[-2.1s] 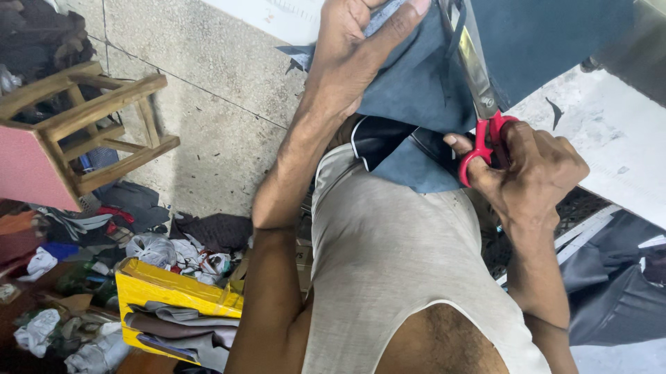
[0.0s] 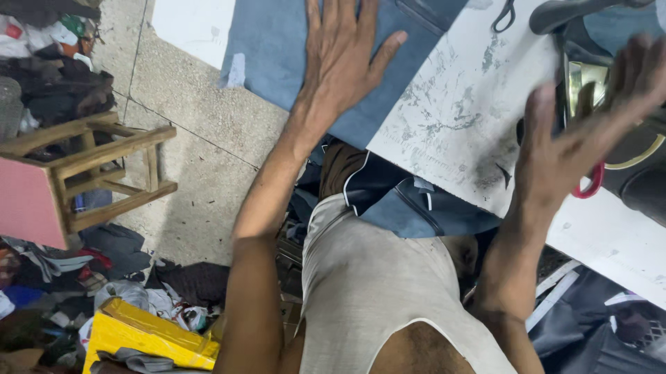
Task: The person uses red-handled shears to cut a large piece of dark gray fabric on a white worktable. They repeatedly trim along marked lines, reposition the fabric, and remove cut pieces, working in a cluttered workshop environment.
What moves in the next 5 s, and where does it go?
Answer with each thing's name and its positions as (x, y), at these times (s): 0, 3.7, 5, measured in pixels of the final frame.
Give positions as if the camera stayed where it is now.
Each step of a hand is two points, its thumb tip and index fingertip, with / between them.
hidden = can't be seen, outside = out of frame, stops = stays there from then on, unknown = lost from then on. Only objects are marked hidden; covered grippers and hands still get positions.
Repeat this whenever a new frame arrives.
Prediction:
blue-gray fabric piece: (333, 57) hidden (331, 86)
black thread spool with green end on a metal rod: (645, 189) (645, 189) (648, 235)
right hand: (539, 96)/(609, 68) (563, 237)/(571, 236) outside

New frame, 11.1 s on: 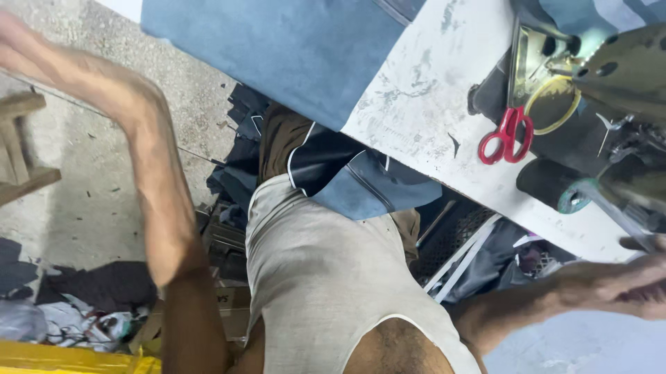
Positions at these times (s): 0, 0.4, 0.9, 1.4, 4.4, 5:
blue-gray fabric piece: (286, 52) (294, 48) (461, 263) (513, 334) (474, 305) (474, 305)
dark gray leather-like fabric with seam: (359, 179) (359, 179) (359, 179) (359, 179) (306, 33) (380, 38)
black thread spool with green end on a metal rod: (557, 187) (559, 201) stops
right hand: (641, 203)/(634, 196) (630, 232)/(632, 238) (472, 209)/(402, 191) (535, 322)/(525, 294) (514, 7)/outside (500, 151)/(500, 138)

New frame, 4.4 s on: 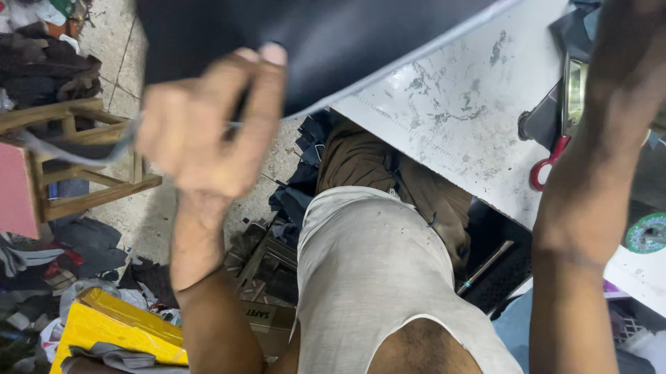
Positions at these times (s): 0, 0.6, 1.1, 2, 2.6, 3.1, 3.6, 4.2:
red-handled shears: (562, 140) (562, 140) (528, 155) (447, 189) (451, 192) (501, 180) (441, 196) (432, 194)
dark gray leather-like fabric with seam: (323, 42) (393, 47) (382, 71) (355, 75) (357, 79) (369, 81) (364, 73) (357, 71)
left hand: (264, 67)/(262, 59) (406, 86)/(396, 54) (407, 77)/(409, 66) (396, 89)/(398, 84) (397, 89)/(401, 82) (402, 96)/(408, 87) stops
right hand: (523, 18)/outside (525, 154)/(523, 140) (513, 197)/(521, 194) (438, 224)/(450, 234) (452, 226)/(457, 236) (522, 199)/(524, 222) (424, 225)/(450, 236) (412, 219)/(427, 231)

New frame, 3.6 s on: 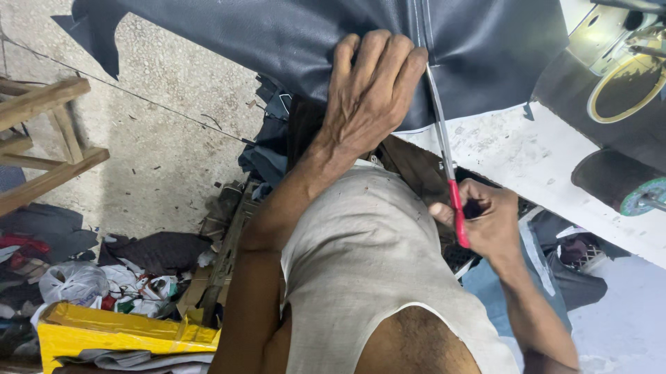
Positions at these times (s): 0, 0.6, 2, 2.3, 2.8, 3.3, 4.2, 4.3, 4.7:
red-handled shears: (450, 171) (434, 168) (438, 165) (436, 190) (443, 180) (442, 158) (440, 140) (441, 140) (440, 128)
dark gray leather-like fabric with seam: (375, 52) (365, 50) (364, 64) (361, 53) (361, 53) (366, 50) stops
left hand: (407, 66)/(417, 49) (411, 65)/(420, 50) (393, 71)/(408, 55) (518, 106)/(536, 89) (482, 78)/(503, 59) (401, 71)/(412, 55) stops
right hand: (432, 207)/(460, 216) (420, 202)/(436, 213) (440, 204)/(457, 219) (428, 199)/(441, 211) (446, 217)/(445, 225) (432, 199)/(448, 216) (424, 185)/(445, 206) (425, 185)/(446, 207) (430, 180)/(445, 192)

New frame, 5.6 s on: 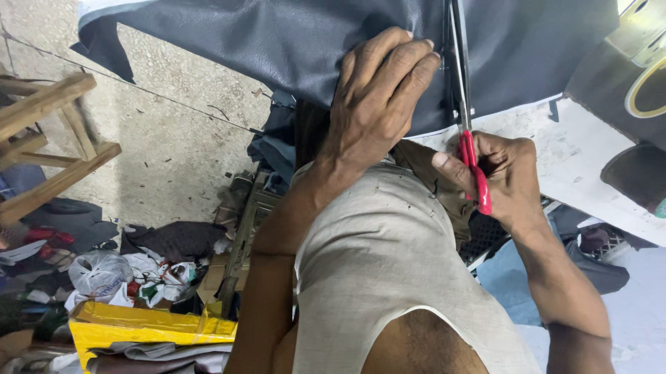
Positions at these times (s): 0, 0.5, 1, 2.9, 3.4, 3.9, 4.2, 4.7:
red-handled shears: (465, 123) (464, 108) (463, 104) (495, 108) (494, 107) (483, 143) (434, 156) (416, 148)
dark gray leather-like fabric with seam: (395, 57) (399, 54) (402, 53) hidden hidden (356, 60) (416, 63) (435, 63)
right hand: (439, 158)/(452, 168) (441, 148)/(453, 157) (437, 143)/(462, 162) (476, 163)/(488, 152) (471, 154)/(487, 149) (484, 211)/(470, 186) (438, 212)/(419, 203) (399, 200)/(406, 189)

